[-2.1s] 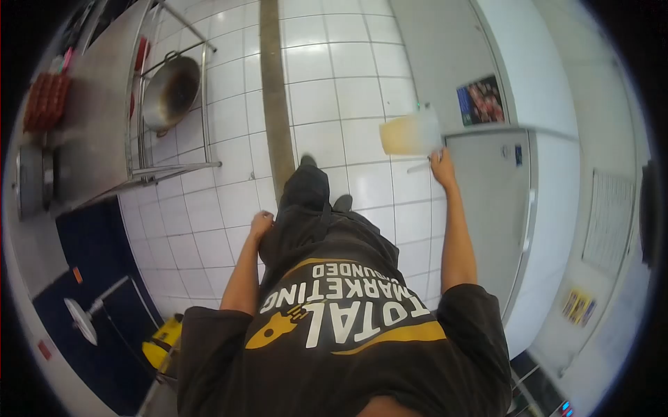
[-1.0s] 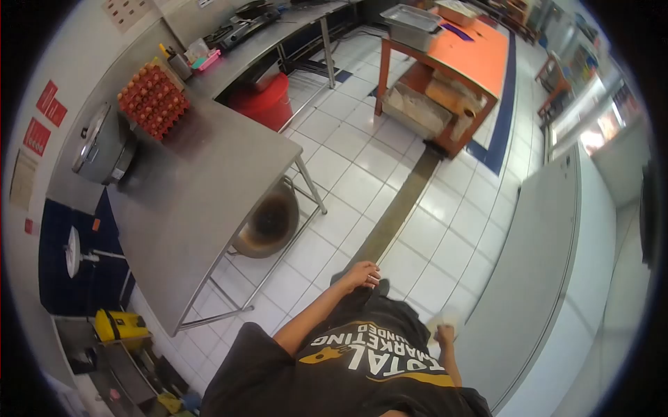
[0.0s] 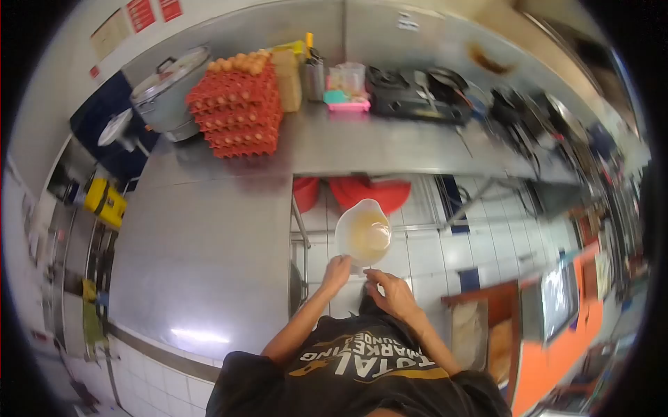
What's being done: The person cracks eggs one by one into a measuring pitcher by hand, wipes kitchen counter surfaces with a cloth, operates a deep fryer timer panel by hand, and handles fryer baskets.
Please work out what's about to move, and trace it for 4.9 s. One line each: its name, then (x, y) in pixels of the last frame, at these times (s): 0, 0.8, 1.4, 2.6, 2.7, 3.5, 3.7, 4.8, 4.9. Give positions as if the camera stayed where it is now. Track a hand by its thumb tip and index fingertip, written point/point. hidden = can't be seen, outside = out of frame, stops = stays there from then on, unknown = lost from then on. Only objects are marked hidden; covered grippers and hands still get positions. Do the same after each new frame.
translucent plastic measuring pitcher: (363, 234) (296, 99) (296, 82) stops
brown egg: hidden (251, 72) (313, 97) (319, 110) (317, 111) (302, 105) (303, 105) (292, 90) (283, 81)
left hand: (348, 257)/(349, 266) (284, 124)/(284, 135) (283, 119)/(275, 114) (285, 121)/(277, 111) (285, 121)/(277, 111) (300, 102)/(299, 99) (300, 103)/(300, 101) (294, 88)/(289, 78) (286, 79)/(279, 69)
right hand: (370, 286)/(369, 272) (246, 72)/(253, 66) (308, 91)/(306, 91) (314, 110)/(314, 97) (314, 111)/(313, 98) (302, 99)/(302, 96) (304, 99)/(303, 93) (297, 89)/(294, 76) (289, 77)/(286, 65)

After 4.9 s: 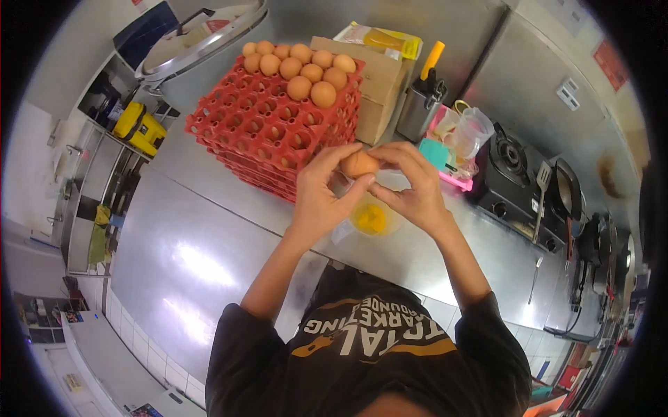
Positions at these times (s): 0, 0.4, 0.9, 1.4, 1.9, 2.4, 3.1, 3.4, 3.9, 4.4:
translucent plastic measuring pitcher: (374, 211) (374, 211) (374, 211) (380, 200) (378, 207) (378, 207) (378, 207) (378, 207) (378, 207) (374, 197)
brown egg: (359, 165) (311, 112) stops
brown egg: (324, 95) (322, 96) (380, 125) (403, 226) (402, 207) (387, 195) (381, 176) (312, 104) (284, 104) (285, 105)
brown egg: (335, 78) (335, 78) (335, 78) (335, 78) (335, 78) (335, 78) (335, 78) (335, 78) (334, 80) (404, 201)
left hand: (364, 180)/(358, 146) (301, 124)/(308, 101) (349, 186)/(354, 167) (370, 242)/(375, 236) (381, 222)/(386, 202) (381, 206)/(391, 184) (381, 192)/(385, 159) (323, 121)/(315, 83) (285, 116)/(292, 85) (373, 237)/(377, 226)
right hand: (371, 182)/(375, 151) (335, 102)/(313, 84) (383, 140)/(385, 112) (400, 236)/(409, 215) (401, 214)/(408, 192) (393, 201)/(389, 189) (383, 184)/(383, 160) (359, 98)/(358, 78) (348, 88)/(331, 72) (402, 211)/(407, 187)

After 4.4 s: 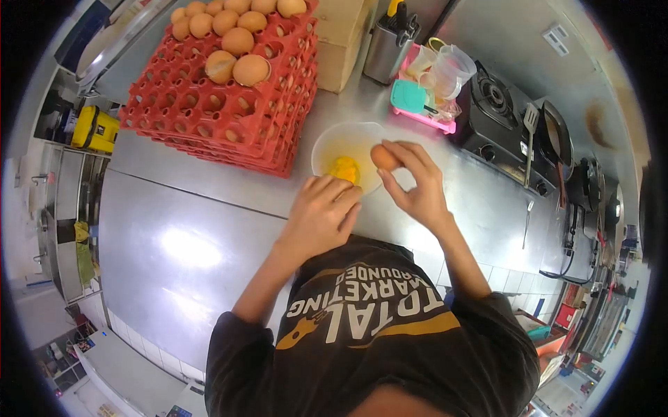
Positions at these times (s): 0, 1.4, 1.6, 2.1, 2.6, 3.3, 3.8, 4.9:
translucent plastic measuring pitcher: (348, 155) (350, 173) (350, 173) (350, 173) (350, 173) (350, 173) (345, 155) (346, 155)
brown egg: (385, 156) (361, 142) (359, 143) (359, 152) (329, 107) (193, 69) stops
brown egg: (291, 6) (291, 6) (291, 6) (291, 6) (291, 6) outside (393, 171) (383, 183)
left hand: (353, 204)/(356, 191) (356, 153)/(358, 129) (354, 155)/(358, 128) (346, 163)/(356, 138) (334, 130)/(317, 82) (181, 77)/(172, 49) (351, 210)/(357, 193) (346, 204)/(357, 193)
right hand: (384, 170)/(387, 140) (362, 159)/(366, 129) (365, 160)/(367, 130) (379, 167)/(371, 141) (335, 133)/(332, 83) (290, 2)/outside (384, 183)/(389, 157) (376, 193)/(384, 170)

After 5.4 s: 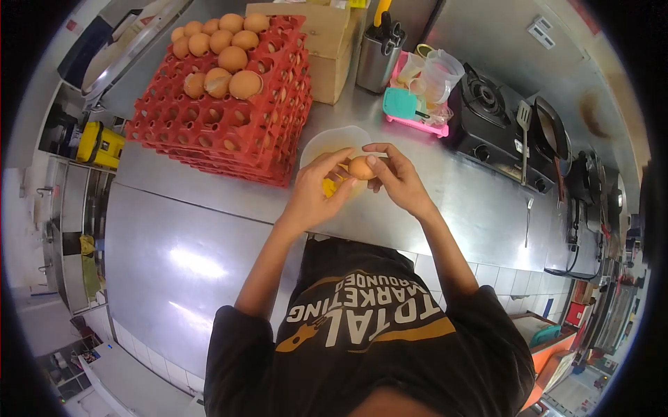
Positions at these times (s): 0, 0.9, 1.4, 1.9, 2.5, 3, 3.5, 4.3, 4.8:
translucent plastic measuring pitcher: (334, 152) (334, 152) (334, 152) (334, 152) (334, 152) (334, 152) (334, 152) (336, 160) (332, 174)
brown egg: (362, 167) (352, 154) (347, 153) (348, 156) (347, 139) (165, 82) (175, 86) stops
brown egg: (233, 59) (233, 59) (233, 59) (233, 59) (233, 59) (233, 59) (229, 60) (373, 177) (357, 166)
left hand: (350, 180)/(349, 158) (346, 160)/(348, 146) (342, 160)/(345, 147) (343, 164)/(343, 146) (339, 157)/(341, 122) (165, 87)/(155, 58) (168, 97)/(161, 71) (337, 209)/(348, 194) (345, 179)/(344, 153)
right hand: (369, 161)/(366, 151) (352, 167)/(350, 147) (347, 167)/(344, 146) (352, 168)/(349, 146) (346, 157)/(348, 127) (257, 45)/(239, 28) (242, 57)/(221, 55) (369, 189)/(374, 164) (363, 160)/(357, 152)

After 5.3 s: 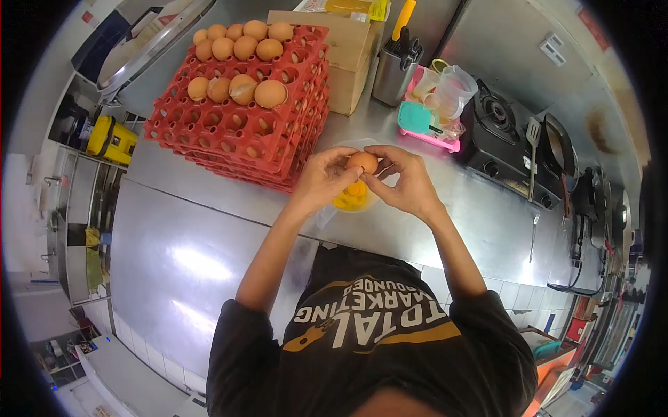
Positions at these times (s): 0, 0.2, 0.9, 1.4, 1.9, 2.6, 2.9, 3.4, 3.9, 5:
translucent plastic measuring pitcher: (355, 190) (355, 190) (355, 190) (355, 190) (355, 190) (351, 171) (352, 171) (350, 181) stops
brown egg: (362, 164) (363, 164) (365, 160) (192, 78) (180, 88) stops
brown egg: (269, 50) (269, 50) (269, 50) (269, 50) (268, 48) (388, 194) (384, 195) (368, 169) (365, 166) (169, 78)
left hand: (359, 171)/(361, 155) (360, 171)/(362, 154) (357, 177)/(363, 146) (201, 89)/(184, 55) (162, 103)/(156, 73) (355, 219)/(358, 206) (356, 222)/(360, 206) (362, 181)/(366, 157) (358, 177)/(362, 154) (178, 88)/(158, 60)
right hand: (366, 176)/(368, 153) (367, 177)/(369, 152) (376, 179)/(376, 149) (295, 62)/(287, 35) (259, 46)/(273, 34) (382, 204)/(389, 181) (382, 204)/(389, 181) (370, 177)/(367, 162) (367, 184)/(367, 157) (296, 50)/(292, 16)

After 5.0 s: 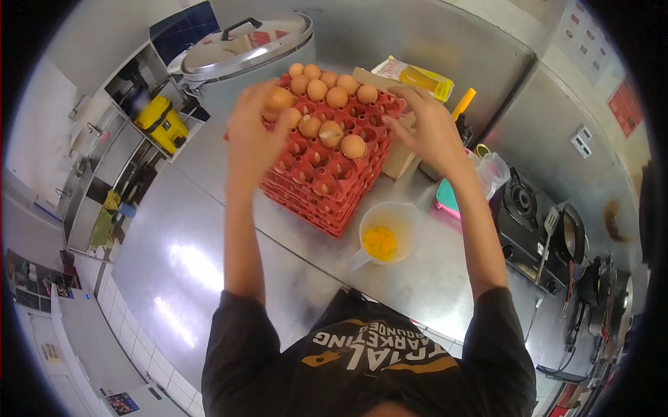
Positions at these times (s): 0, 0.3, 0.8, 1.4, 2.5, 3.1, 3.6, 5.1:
brown egg: (278, 100) (255, 98) (257, 106) (257, 106) (239, 99) (260, 107) stops
brown egg: (367, 94) (366, 91) (424, 139) (468, 211) (445, 201) (434, 251) (413, 254) (403, 228)
left hand: (287, 113)/(278, 82) (248, 106)/(251, 79) (218, 86)/(217, 75) (240, 161)/(236, 160) (236, 106)/(228, 94) (248, 137)/(235, 124) (387, 260)/(391, 249) (396, 235)/(401, 216)
right hand: (387, 120)/(390, 91) (359, 94)/(367, 85) (429, 136)/(421, 124) (466, 206)/(461, 205) (443, 199)/(444, 195) (425, 257)/(437, 239) (407, 263)/(420, 243) (406, 241)/(410, 221)

